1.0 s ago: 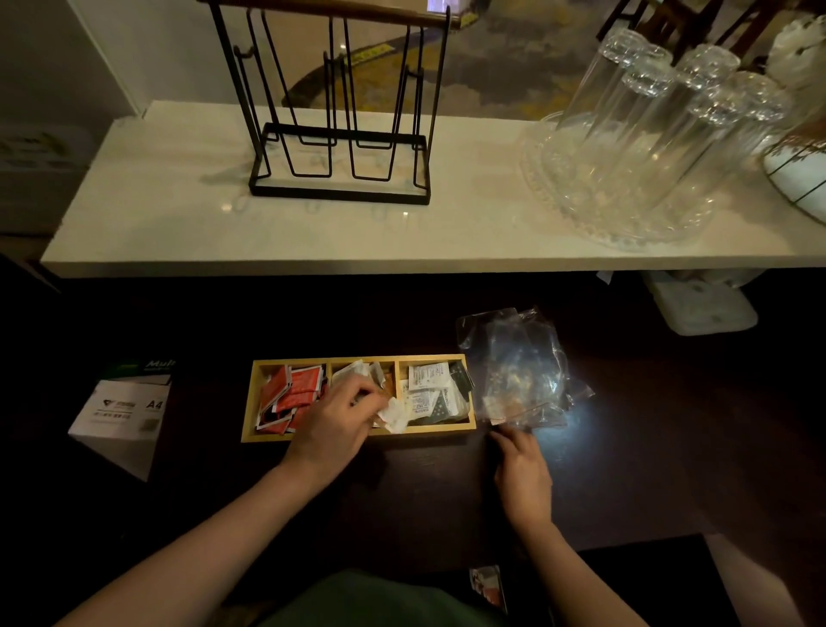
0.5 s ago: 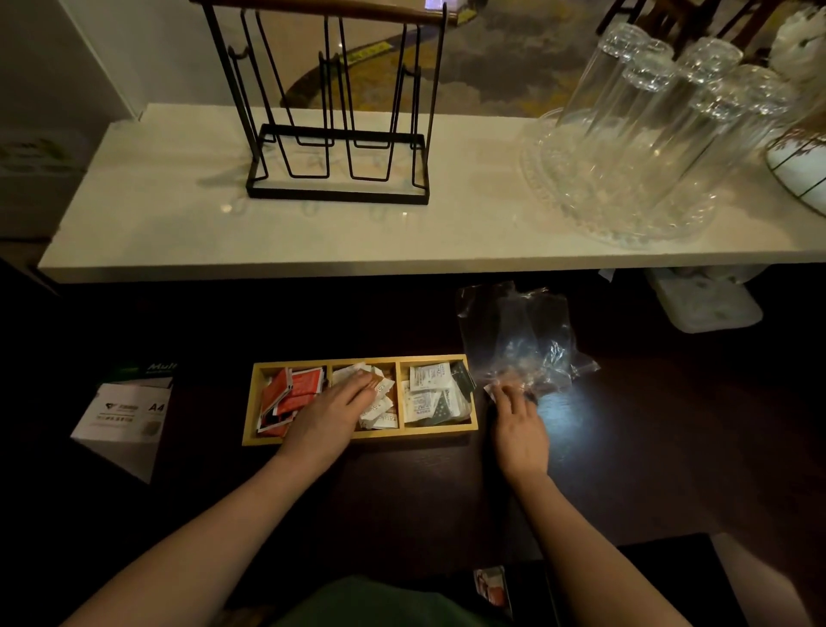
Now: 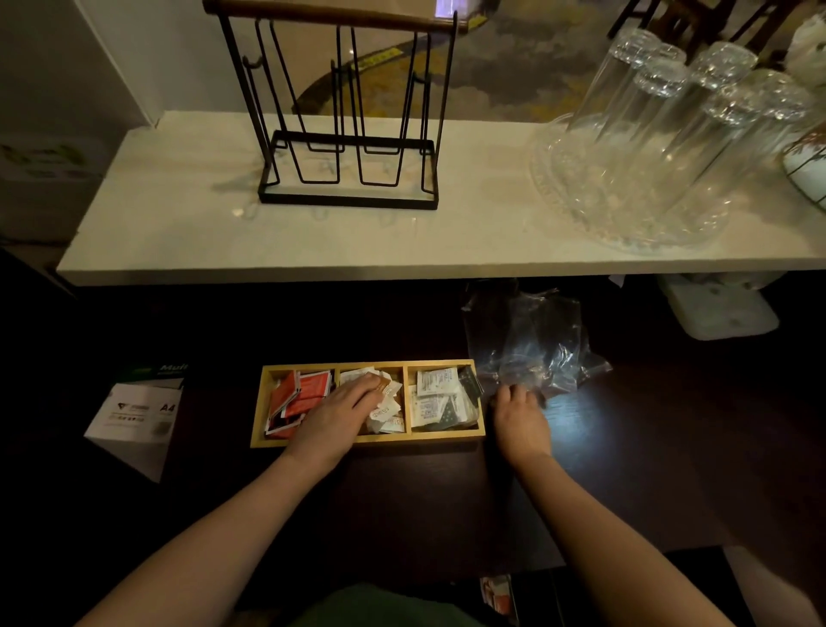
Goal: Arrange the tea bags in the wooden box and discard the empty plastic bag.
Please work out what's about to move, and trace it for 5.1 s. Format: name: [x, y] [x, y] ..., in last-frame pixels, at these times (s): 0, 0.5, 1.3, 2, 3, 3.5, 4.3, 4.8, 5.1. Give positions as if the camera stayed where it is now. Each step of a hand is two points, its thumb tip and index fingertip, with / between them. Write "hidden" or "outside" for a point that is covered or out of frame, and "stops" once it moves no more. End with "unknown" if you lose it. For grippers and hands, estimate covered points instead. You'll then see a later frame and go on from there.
bunch of clear plastic bags: [532, 344] [537, 339] [537, 339] [521, 325] [397, 388] [370, 373] [344, 441] [328, 430] [347, 441]
left hand: [358, 414]/[383, 379] [360, 436]/[375, 394] [384, 418]/[387, 384] [388, 417]/[385, 385] [408, 374]/[427, 380] [352, 355]/[372, 344] [366, 408]/[370, 401] [342, 418]/[340, 375] [375, 409]/[380, 377]
right hand: [508, 412]/[505, 394] [461, 387]/[458, 374] [496, 357]/[496, 340] [527, 344]/[531, 332] [393, 416]/[403, 372] [438, 361]/[418, 352] [427, 362]/[438, 332] [488, 334]/[477, 327] [372, 389]/[388, 386]

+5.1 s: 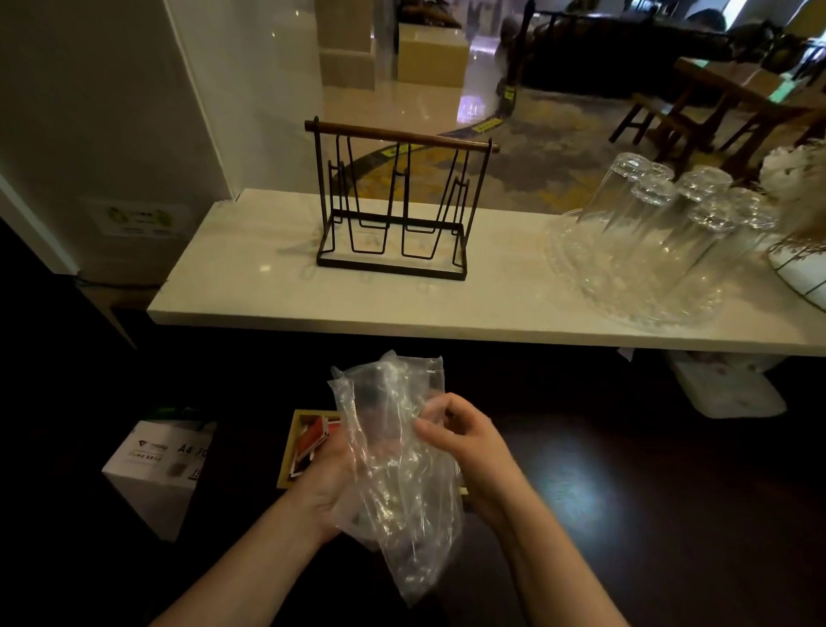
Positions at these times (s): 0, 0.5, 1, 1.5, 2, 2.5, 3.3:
bunch of clear plastic bags: [398, 465] [405, 464] [403, 439] [399, 458] [387, 387] [526, 486] outside
left hand: [411, 448]/[414, 421] [414, 415]/[427, 417] [394, 433]/[398, 410] [385, 410]/[387, 396] [369, 403]/[363, 374] [466, 491]/[472, 467] [591, 608]/[605, 592]
right hand: [409, 430]/[424, 428] [403, 442]/[417, 403] [433, 436]/[425, 385] [440, 440]/[428, 456] [397, 439]/[412, 392] [505, 517]/[514, 501] outside

